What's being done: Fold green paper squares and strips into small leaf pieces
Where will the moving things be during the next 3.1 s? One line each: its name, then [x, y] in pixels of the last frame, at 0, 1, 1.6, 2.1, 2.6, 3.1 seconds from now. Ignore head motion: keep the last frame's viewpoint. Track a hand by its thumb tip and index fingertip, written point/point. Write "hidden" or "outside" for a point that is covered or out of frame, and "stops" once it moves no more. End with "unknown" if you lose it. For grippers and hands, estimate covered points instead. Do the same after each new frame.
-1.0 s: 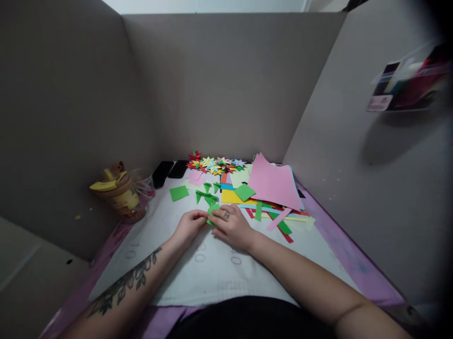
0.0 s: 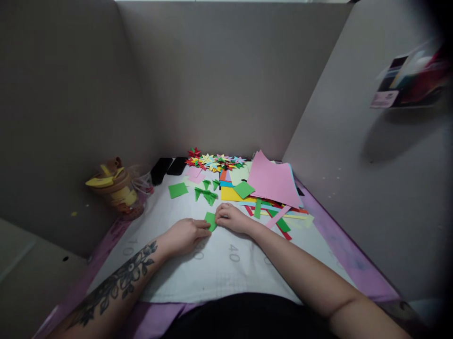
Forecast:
right hand: [216, 222]/[216, 224] [213, 214]/[214, 217] [214, 214]/[214, 216] [223, 202]/[224, 199] [222, 225]/[214, 227] [221, 223]/[211, 225]

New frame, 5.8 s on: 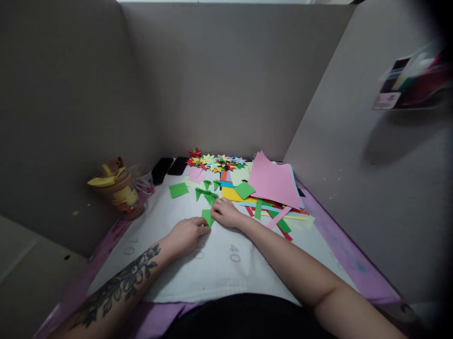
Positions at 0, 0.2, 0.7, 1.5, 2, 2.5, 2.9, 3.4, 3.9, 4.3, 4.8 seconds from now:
left hand: [202, 233]/[211, 233] [204, 231]/[212, 232] [206, 229]/[215, 228] [208, 229]/[215, 229] [207, 231]/[212, 233] [205, 231]/[211, 232] [201, 225]/[204, 225] [203, 223]/[206, 223] [205, 216]/[205, 219] stops
right hand: [211, 213]/[213, 216] [211, 213]/[213, 216] [211, 213]/[212, 215] [210, 213]/[211, 215] [221, 208]/[215, 203] [220, 223]/[209, 219] [220, 225]/[210, 225] [218, 227]/[209, 228] stops

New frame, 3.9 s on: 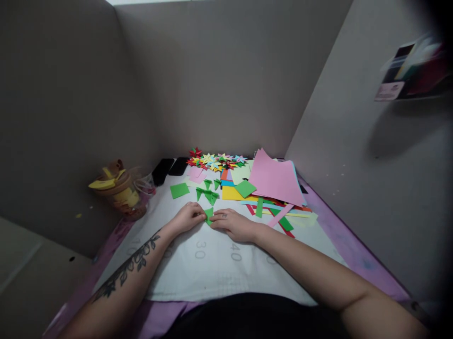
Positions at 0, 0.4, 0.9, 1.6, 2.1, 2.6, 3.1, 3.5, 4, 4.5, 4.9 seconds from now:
folded green paper triangle: [209, 216] [211, 216] [211, 216] [210, 215] [209, 216] [207, 216] [209, 212] [213, 205] [209, 208] stops
left hand: [206, 216]/[206, 219] [209, 214]/[206, 217] [208, 214]/[206, 218] [209, 214]/[207, 216] [205, 212]/[202, 210] [197, 205]/[198, 203] [204, 213]/[204, 216] [209, 209]/[208, 208] [215, 211]/[208, 199] [209, 206]/[201, 197] [215, 214]/[210, 199]
right hand: [222, 228]/[209, 229] [221, 229]/[211, 231] [221, 228]/[210, 230] [223, 229]/[211, 230] [221, 232]/[211, 232] [222, 233]/[210, 229] [223, 224]/[212, 216] [222, 211]/[223, 216] [220, 212]/[222, 217] [224, 214]/[225, 218] [223, 215]/[224, 220]

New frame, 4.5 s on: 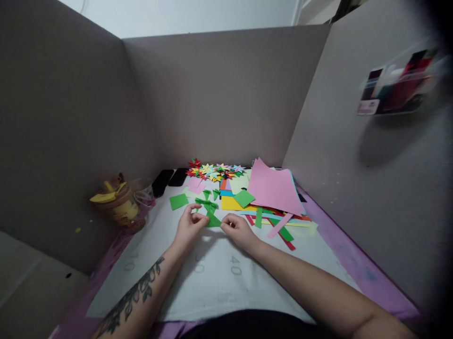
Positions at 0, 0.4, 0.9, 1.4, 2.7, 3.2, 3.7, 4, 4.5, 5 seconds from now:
folded green paper triangle: [212, 220] [209, 221] [210, 223] [213, 232] [211, 225] [208, 224] [223, 216] [227, 222] [225, 222] [225, 226]
left hand: [208, 217]/[200, 208] [215, 225]/[209, 210] [213, 226]/[210, 219] [207, 231]/[213, 233] [219, 229]/[216, 224] [215, 224]/[212, 221] [213, 221]/[210, 212] [218, 232]/[220, 226] [218, 229]/[217, 225] [217, 225]/[217, 220]
right hand: [223, 225]/[225, 229] [223, 226]/[224, 231] [223, 226]/[224, 231] [226, 231]/[221, 224] [224, 225]/[223, 222] [224, 224]/[226, 221] [223, 224]/[223, 218] [223, 226]/[226, 223] [220, 229]/[222, 226] [222, 229]/[222, 228]

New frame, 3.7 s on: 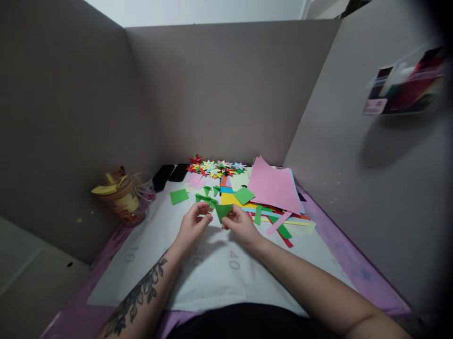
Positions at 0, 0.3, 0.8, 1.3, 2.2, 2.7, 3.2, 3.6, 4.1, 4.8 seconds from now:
folded green paper triangle: [223, 212] [227, 218] [225, 217] [224, 222] [227, 213] [227, 215] [227, 214] [231, 208] [226, 210] [226, 211]
left hand: [213, 216]/[210, 207] [218, 227]/[220, 221] [218, 225]/[217, 220] [217, 220]/[217, 215] [217, 221]/[219, 222] [219, 220]/[213, 216] [218, 222]/[214, 219] [214, 220]/[215, 218] stops
right hand: [222, 219]/[223, 214] [223, 222]/[226, 219] [220, 224]/[222, 222] [221, 224]/[221, 224] [223, 220]/[225, 215] [223, 221]/[225, 218] [222, 220]/[226, 215] [226, 214]/[231, 209] [223, 215]/[226, 210] [221, 219]/[225, 212]

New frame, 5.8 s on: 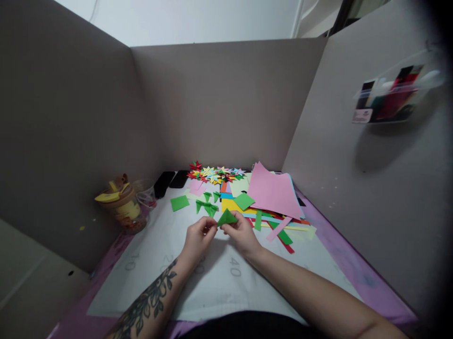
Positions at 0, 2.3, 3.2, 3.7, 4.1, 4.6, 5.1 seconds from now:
folded green paper triangle: [226, 218] [236, 218] [226, 221] [222, 215] [222, 215] [221, 221] [224, 225]
left hand: [215, 227]/[216, 226] [208, 215]/[209, 210] [214, 226]/[216, 231] [224, 229]/[224, 235] [222, 226]/[217, 219] [224, 230]/[221, 218] [225, 226]/[222, 219]
right hand: [222, 225]/[226, 218] [231, 221]/[232, 213] [238, 208]/[246, 200] [224, 224]/[228, 227] [227, 222]/[230, 222] [234, 225]/[226, 219] [237, 225]/[226, 222]

